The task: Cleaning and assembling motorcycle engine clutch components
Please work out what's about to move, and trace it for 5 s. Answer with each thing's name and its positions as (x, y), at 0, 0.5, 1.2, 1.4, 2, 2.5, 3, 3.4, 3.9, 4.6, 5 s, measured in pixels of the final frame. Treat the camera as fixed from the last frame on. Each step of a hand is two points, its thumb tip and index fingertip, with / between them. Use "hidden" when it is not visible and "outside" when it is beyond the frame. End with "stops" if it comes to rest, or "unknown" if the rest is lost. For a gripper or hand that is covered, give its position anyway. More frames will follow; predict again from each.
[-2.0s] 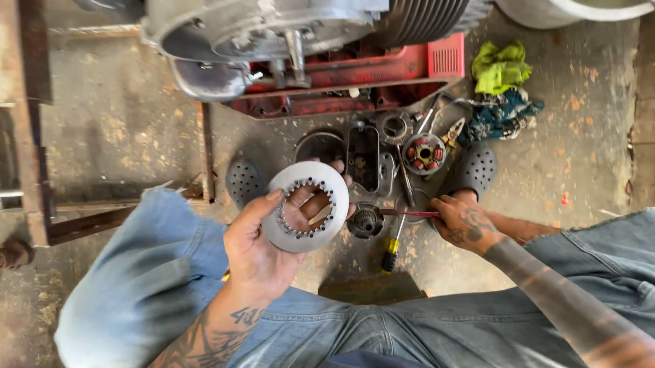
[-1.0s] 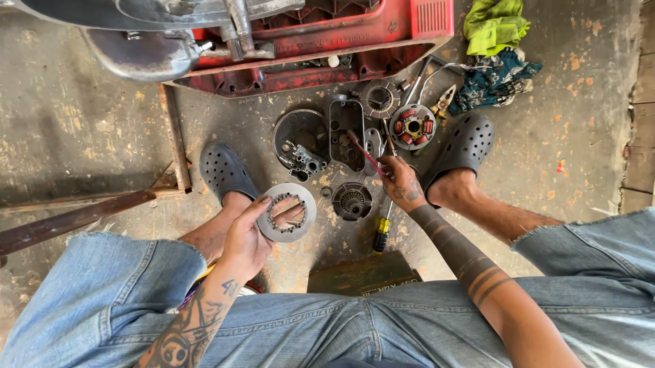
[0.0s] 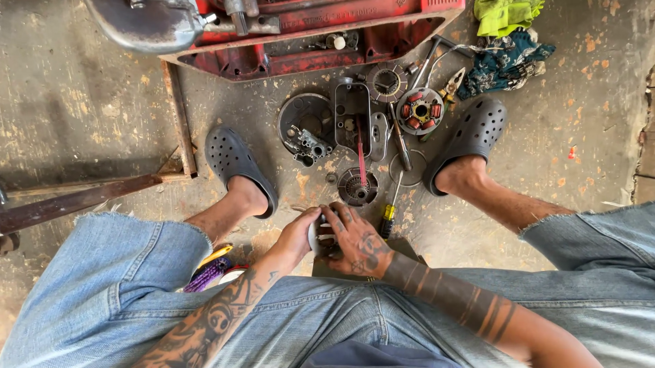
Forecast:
smooth steel clutch plate: (321, 233) (371, 224) (388, 210) (387, 203) (414, 136) hidden outside outside outside outside outside
clutch basket with geared hub: (357, 187) (357, 187) (359, 197) (341, 212) (282, 187) hidden hidden hidden hidden hidden hidden
left hand: (321, 209)/(326, 207) (339, 190)/(329, 180) (343, 201)/(340, 186) (328, 216)/(325, 202) (295, 182)/(290, 163) (308, 118)/(322, 51) (365, 104)/(359, 32) (378, 97)/(364, 26) (380, 98)/(379, 29) (336, 92)/outside (299, 94)/outside
right hand: (327, 261)/(322, 203) (375, 250)/(366, 200) (388, 233)/(386, 186) (386, 227)/(386, 179) (414, 192)/(421, 72) unknown

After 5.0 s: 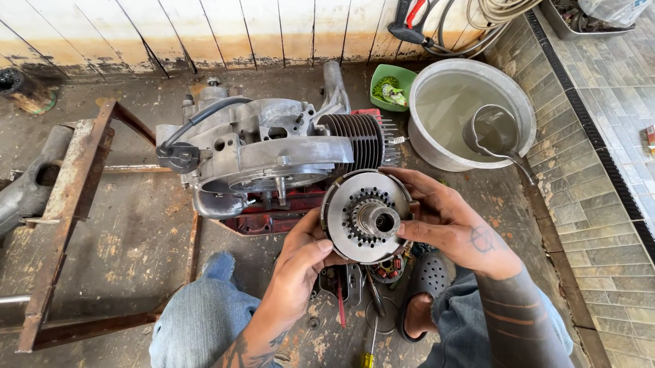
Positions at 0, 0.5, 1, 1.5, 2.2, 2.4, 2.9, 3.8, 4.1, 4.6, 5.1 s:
smooth steel clutch plate: (366, 216) (382, 221) (379, 226) (374, 232) (363, 232) (362, 235) (366, 233) (355, 263) (347, 322) outside (340, 346)
clutch basket with geared hub: (367, 217) (383, 222) (381, 228) (375, 234) (365, 234) (365, 237) (368, 235) (356, 264) (348, 323) outside (340, 347)
left hand: (325, 245)/(340, 206) (358, 245)/(362, 207) (361, 260)/(362, 214) (360, 270)/(358, 218) (351, 257)/(349, 219) (345, 251)/(350, 220) (351, 255)/(356, 223) (336, 277)/(340, 256) (333, 331)/(334, 314) outside/(320, 363) (328, 345)/(328, 334)
right hand: (397, 233)/(382, 173) (416, 220)/(397, 174) (405, 209)/(390, 178) (393, 208)/(389, 186) (390, 208)/(382, 186) (394, 213)/(377, 188) (391, 211)/(378, 193) (372, 249)/(360, 231) (357, 319)/(351, 297) (340, 365)/(344, 352) (354, 348)/(354, 333)

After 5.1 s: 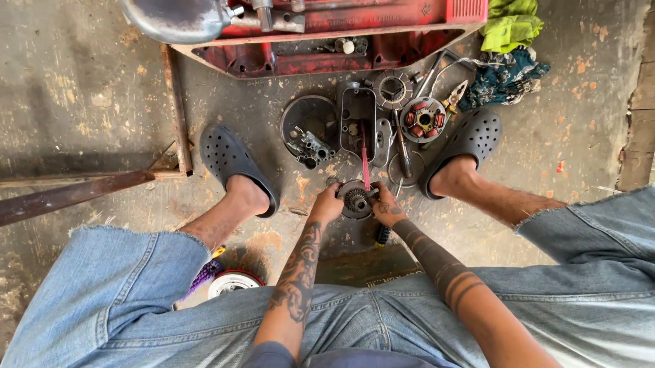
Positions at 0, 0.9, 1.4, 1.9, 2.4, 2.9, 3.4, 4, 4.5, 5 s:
red toothbrush: (364, 163) (364, 163) (364, 163) (364, 163) (364, 163) (364, 163) (364, 163) (364, 163) (354, 156) (387, 137)
segmented clutch friction ring: (392, 89) (392, 89) (392, 89) (392, 89) (384, 89) (383, 89) (365, 139) (296, 146) (289, 145) (235, 159)
left hand: (342, 198)/(342, 186) (344, 196)/(341, 183) (332, 175)/(328, 165) (332, 172)/(329, 162) (335, 171)/(331, 160) (333, 169)/(330, 160) (317, 132)/(337, 130) (243, 133)/(295, 113) (247, 129)/(287, 111) (192, 150)/(226, 107)
right hand: (369, 200)/(370, 185) (367, 201)/(369, 187) (396, 134)/(401, 125) (384, 107)/(384, 94) (385, 105)/(387, 102) (383, 111)/(390, 96) (362, 152)/(360, 141) (364, 171)/(377, 176) (357, 172)/(362, 176) (396, 151)/(391, 143)

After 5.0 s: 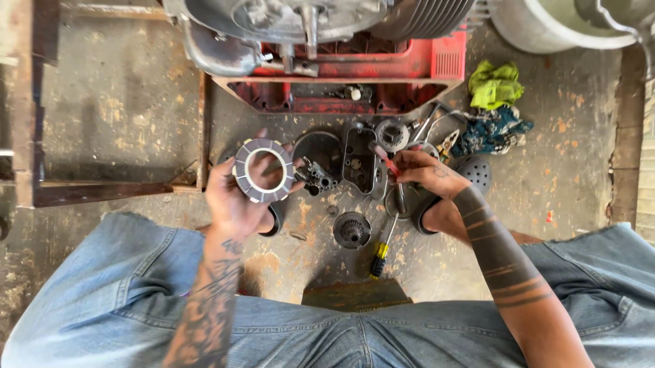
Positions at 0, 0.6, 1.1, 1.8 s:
red toothbrush: (389, 164) outside (459, 60) (461, 43)
segmented clutch friction ring: (264, 171) (417, 26) (332, 46) (354, 27)
left hand: (234, 158)/(262, 130) outside (224, 15)/outside outside

